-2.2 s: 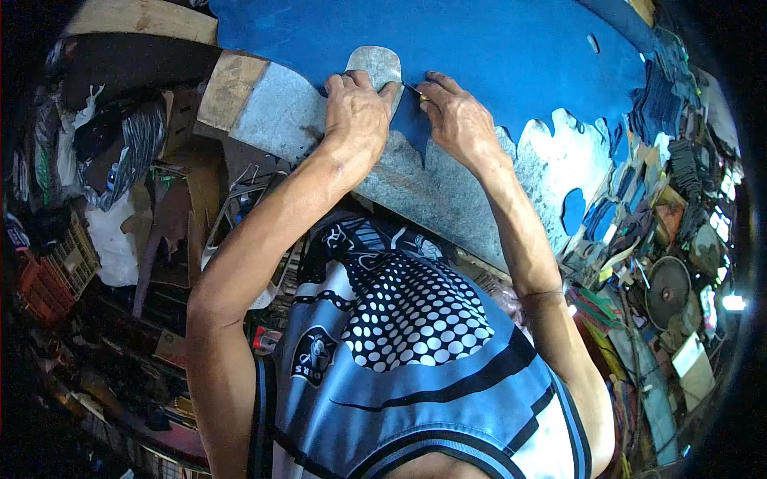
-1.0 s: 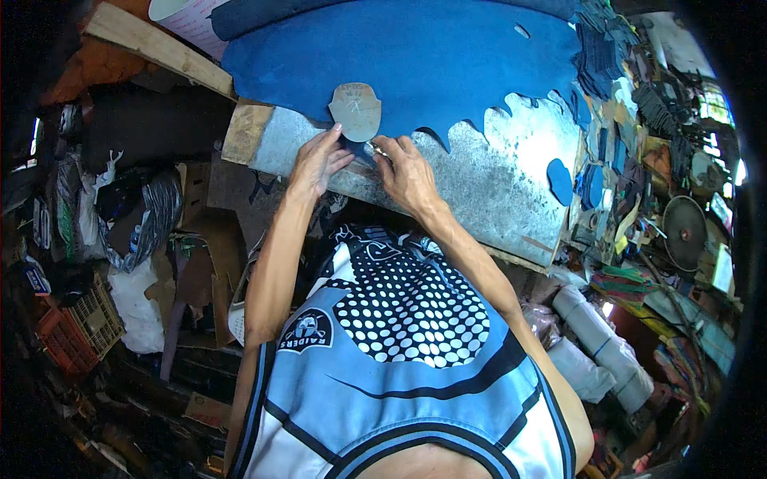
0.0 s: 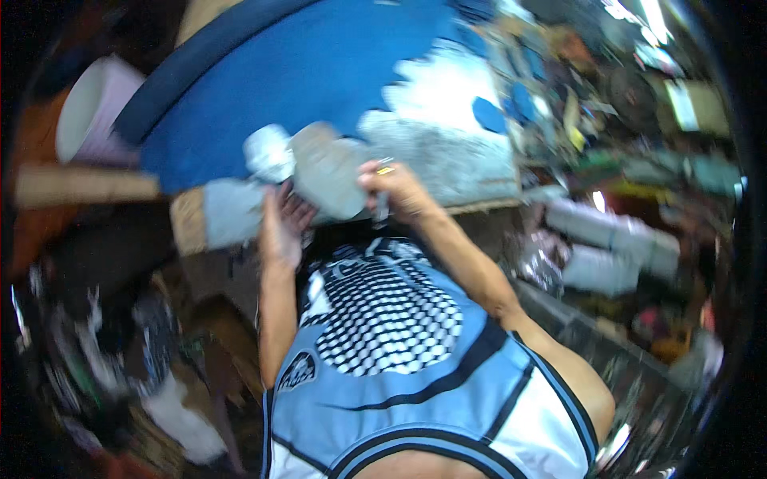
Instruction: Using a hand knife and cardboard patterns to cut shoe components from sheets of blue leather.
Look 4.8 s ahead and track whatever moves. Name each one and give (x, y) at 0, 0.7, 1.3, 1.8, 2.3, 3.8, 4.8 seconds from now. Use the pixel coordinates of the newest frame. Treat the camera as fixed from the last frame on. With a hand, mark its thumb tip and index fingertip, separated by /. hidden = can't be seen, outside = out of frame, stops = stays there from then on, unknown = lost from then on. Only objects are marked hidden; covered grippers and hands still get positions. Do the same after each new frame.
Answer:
hand knife: (382, 192) (490, 195) (485, 199) (487, 199) (486, 196) (503, 204) (501, 143)
rounded grey cutting pattern: (330, 171) (465, 177) (469, 180) (469, 179) (468, 179) (467, 179) (468, 143)
stack of blue leather cutouts: (489, 116) (489, 116) (489, 116) (489, 116) (498, 132) (504, 136) (504, 136)
blue leather cutout: hidden (489, 102) (509, 120) (510, 122) (511, 128) hidden hidden
left hand: (275, 183)/(289, 178) (476, 94)/(462, 90) (490, 120)/(482, 118) (496, 118)/(491, 89) (494, 119)/(494, 102) (302, 89)/(289, 66) (329, 179)/(315, 169)
right hand: (365, 176)/(363, 172) (481, 195)/(475, 198) (481, 197)/(474, 203) (483, 194)/(478, 204) (482, 192)/(475, 199) (491, 187)/(488, 188) (491, 124)/(487, 123)

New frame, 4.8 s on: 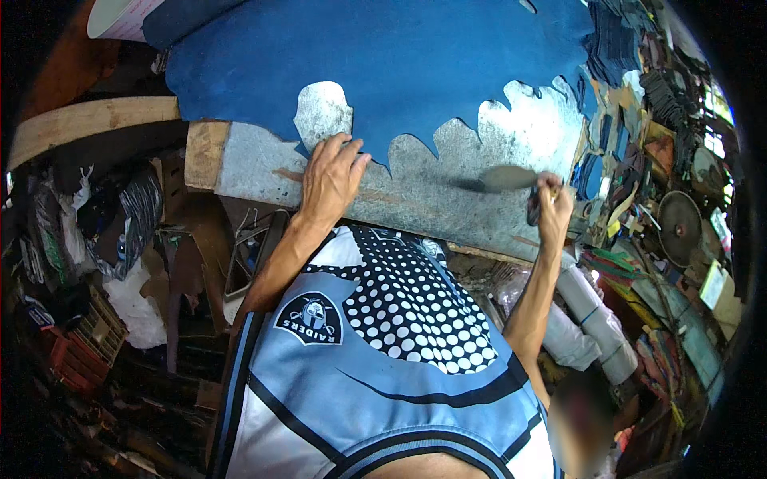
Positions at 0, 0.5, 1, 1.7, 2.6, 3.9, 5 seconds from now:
hand knife: (536, 201) (367, 73) (432, 122) (433, 120) (429, 121) (414, 136) (363, 117)
rounded grey cutting pattern: (508, 178) (392, 107) (385, 99) (381, 98) (376, 101) (380, 102) (379, 92)
left hand: (367, 157)/(359, 141) (360, 149)/(354, 139) (376, 149)/(364, 130) (369, 144)/(358, 124) (368, 147)/(358, 128) (357, 120)/(361, 111) (352, 103)/(358, 84)
right hand: (538, 181)/(536, 176) (378, 79)/(363, 73) (419, 127)/(418, 113) (418, 123)/(415, 103) (414, 129)/(410, 107) (422, 145)/(415, 126) (379, 131)/(369, 115)

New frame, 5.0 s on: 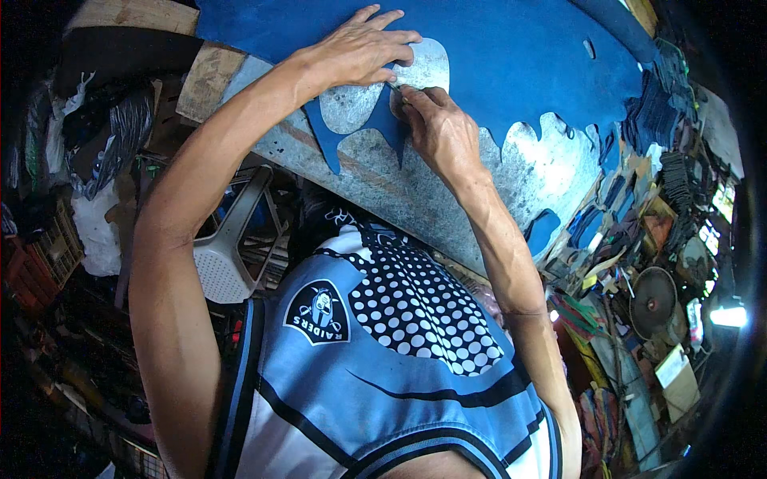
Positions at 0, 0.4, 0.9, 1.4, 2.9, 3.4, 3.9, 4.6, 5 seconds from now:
hand knife: (400, 91) (403, 98) (407, 123) (418, 134) (440, 130) (439, 120) (436, 116) (441, 101) (448, 97)
rounded grey cutting pattern: (422, 72) (423, 72) (431, 82) (434, 84) (422, 80) stops
left hand: (392, 73)/(405, 57) (395, 74)/(408, 61) (405, 75)/(416, 60) (408, 75)/(420, 61) (397, 101)/(409, 68) (389, 103)/(402, 78) (407, 108)/(407, 71) stops
right hand: (412, 111)/(408, 91) (414, 115)/(409, 96) (405, 127)/(413, 112) (417, 141)/(421, 126) (454, 137)/(442, 124) (454, 123)/(437, 112) (453, 114)/(434, 108) (460, 97)/(440, 93) (467, 96)/(449, 88)

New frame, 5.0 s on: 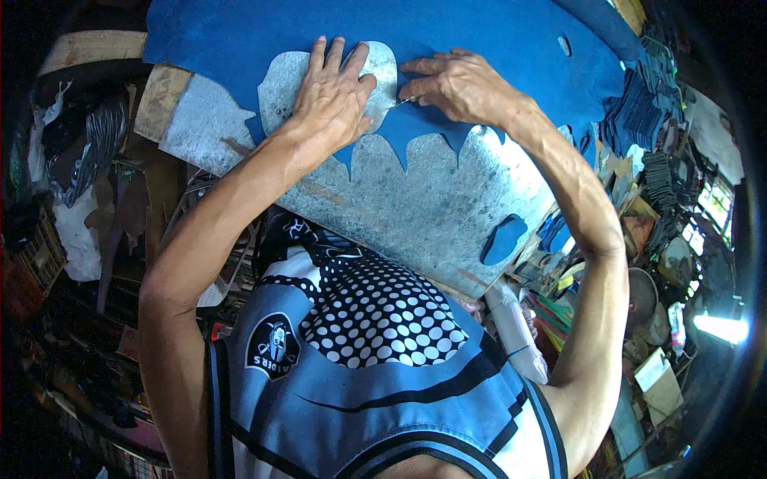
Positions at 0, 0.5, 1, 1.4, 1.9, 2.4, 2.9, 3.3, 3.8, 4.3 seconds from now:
hand knife: (405, 102) (421, 105) (368, 73) (352, 83) (352, 78) (362, 62) (372, 51) (393, 41) (403, 44) (405, 47)
left hand: (364, 115)/(362, 82) (365, 115)/(362, 85) (376, 129)/(372, 113) (380, 128)/(374, 116) (376, 130)/(374, 115) (377, 130)/(375, 115) (375, 131)/(375, 116) (372, 131)/(375, 117) (375, 125)/(379, 107) (370, 114)/(377, 98)
right hand: (425, 100)/(407, 93) (434, 108)/(420, 99) (384, 75)/(370, 64) (371, 81)/(353, 71) (374, 72)/(355, 67) (387, 52)/(367, 49) (398, 44)/(380, 37) (405, 41)/(389, 33) (414, 46)/(401, 36) (416, 49)/(405, 40)

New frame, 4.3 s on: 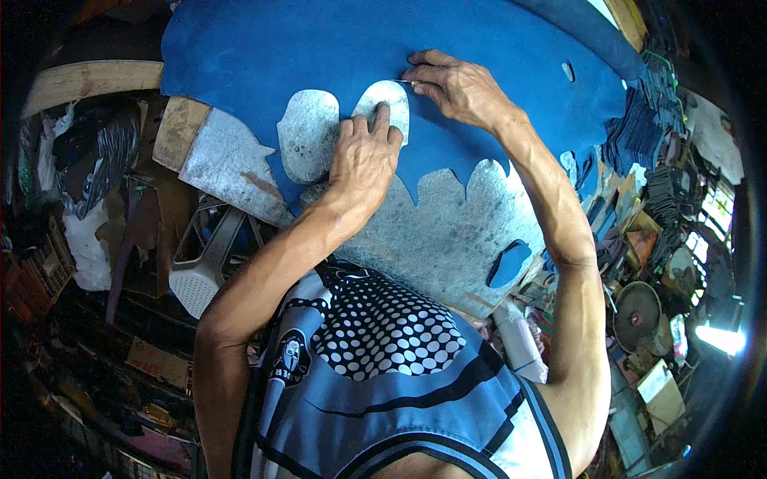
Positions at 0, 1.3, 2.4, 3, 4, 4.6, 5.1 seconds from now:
hand knife: (410, 83) (417, 138) (402, 238) (389, 240) (395, 239) (467, 280) (486, 321)
rounded grey cutting pattern: (383, 108) (383, 109) (385, 131) (390, 127) (393, 121) (359, 226) (484, 288)
left hand: (377, 149)/(384, 133) (374, 146)/(388, 125) (357, 190)/(352, 153) (385, 138)/(372, 105) (386, 119)/(376, 95) (339, 209)/(343, 182) (488, 275)/(493, 275)
right hand: (420, 85)/(409, 75) (417, 139)/(418, 126) (409, 214)/(404, 208) (403, 216)/(400, 205) (407, 212)/(398, 202) (436, 261)/(451, 234) (482, 298)/(473, 282)

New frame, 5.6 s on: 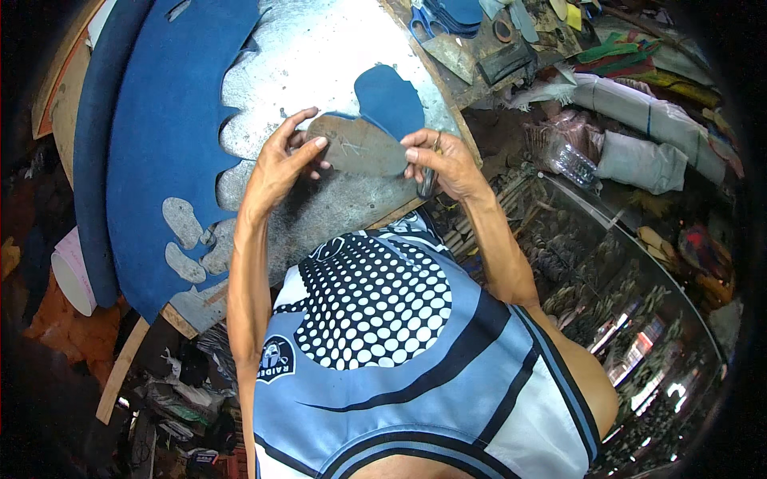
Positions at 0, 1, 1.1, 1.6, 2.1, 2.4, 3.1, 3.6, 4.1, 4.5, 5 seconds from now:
hand knife: (429, 174) (445, 147) (443, 149) (454, 87) (425, 41) (435, 62) stops
rounded grey cutting pattern: (356, 146) (294, 182) (279, 192) (254, 186) (254, 186) (254, 186) (254, 186) (254, 186) (254, 186) (254, 186) hidden
stack of blue leather cutouts: (388, 99) (388, 99) (388, 99) (388, 99) (394, 104) (384, 112) (340, 126) (339, 122) (319, 100) (285, 110) (296, 109)
blue leather cutout: (374, 123) (386, 100) (390, 101) (384, 103) hidden hidden hidden hidden hidden hidden hidden
angular cardboard pattern: (449, 56) (449, 56) (449, 56) (449, 56) (449, 56) (449, 56) (449, 56) (449, 56) (449, 56) (449, 56) (474, 35)
left hand: (327, 144)/(322, 118) (257, 175)/(257, 156) (245, 184)/(245, 167) (321, 124)/(302, 102) (374, 90)/(365, 61) (363, 106)/(358, 91) (331, 105)/(322, 112) (316, 111)/(309, 103) (297, 95)/(297, 89) (271, 102)/(264, 98) (284, 103)/(267, 93)
right hand: (408, 151)/(401, 147) (420, 110)/(419, 106) (421, 111)/(420, 107) (438, 82)/(441, 82) (424, 52)/(437, 31) (395, 106)/(403, 73) (374, 133)/(369, 99) (361, 125)/(361, 103) (337, 128)/(352, 89) (470, 54)/(468, 42) (458, 49)/(464, 51)

